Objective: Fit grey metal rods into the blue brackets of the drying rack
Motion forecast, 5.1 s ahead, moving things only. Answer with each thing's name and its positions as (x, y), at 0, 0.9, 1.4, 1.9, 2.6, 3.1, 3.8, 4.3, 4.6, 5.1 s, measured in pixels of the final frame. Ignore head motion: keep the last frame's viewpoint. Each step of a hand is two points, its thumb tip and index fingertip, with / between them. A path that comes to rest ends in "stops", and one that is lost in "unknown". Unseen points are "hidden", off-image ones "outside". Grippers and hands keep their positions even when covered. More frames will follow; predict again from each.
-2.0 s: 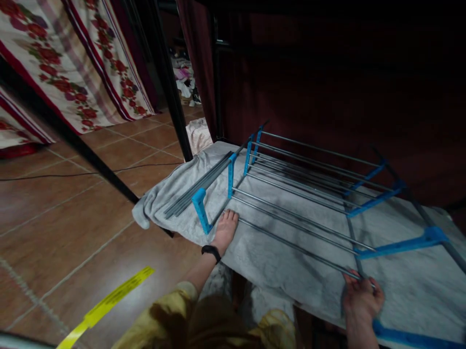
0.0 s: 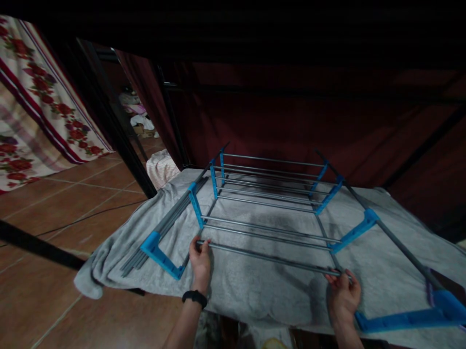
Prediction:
grey metal rod: (267, 258) (256, 251) (257, 247) (258, 245) (261, 250) (263, 253) (263, 254) (254, 240) (237, 211) (316, 211)
right hand: (341, 273)/(347, 273) (339, 268)/(344, 269) (343, 258)/(346, 260) (343, 257)/(345, 262) (329, 263)/(331, 268) (327, 265)/(331, 274) (326, 270)/(330, 273) (325, 277)/(326, 271) (294, 271)/(294, 262) (298, 266)/(297, 260)

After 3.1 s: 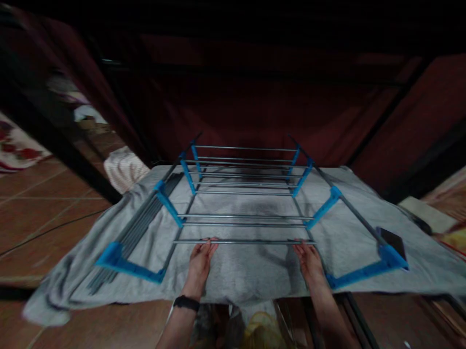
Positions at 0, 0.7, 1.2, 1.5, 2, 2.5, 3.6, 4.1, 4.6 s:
grey metal rod: (245, 242) (246, 243) (236, 231) (214, 205) (288, 195) (244, 236) (249, 241) (241, 245) (246, 246)
left hand: (210, 242)/(206, 246) (212, 241)/(208, 244) (219, 226)/(217, 224) (240, 226)/(242, 221) (240, 224)/(246, 215) (230, 243)/(239, 235) (186, 246)/(189, 238) (182, 241)/(174, 239) (176, 243)/(170, 243)
right hand: (302, 242)/(306, 249) (302, 245)/(306, 248) (302, 252)/(303, 247) (275, 253)/(274, 245) (277, 248)/(276, 242) (294, 243)/(292, 242) (303, 243)/(305, 242) unknown

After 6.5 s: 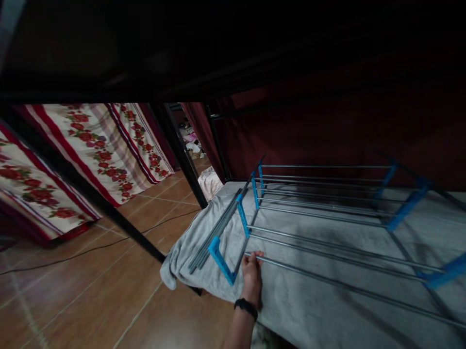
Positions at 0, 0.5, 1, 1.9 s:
grey metal rod: (331, 281) (331, 283) (315, 271) (310, 259)
left hand: (254, 251)/(252, 255) (255, 251)/(252, 255) (254, 251)/(252, 249) (250, 248)/(245, 241)

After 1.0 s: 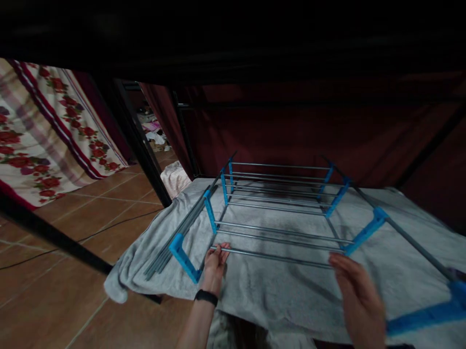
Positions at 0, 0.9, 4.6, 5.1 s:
grey metal rod: (275, 259) (271, 249) (264, 242) (268, 242)
left hand: (222, 247)/(220, 246) (218, 246)/(213, 239) (225, 218)/(224, 217) (239, 221)/(236, 219)
right hand: (327, 274)/(328, 269) (346, 255)/(352, 256) unknown

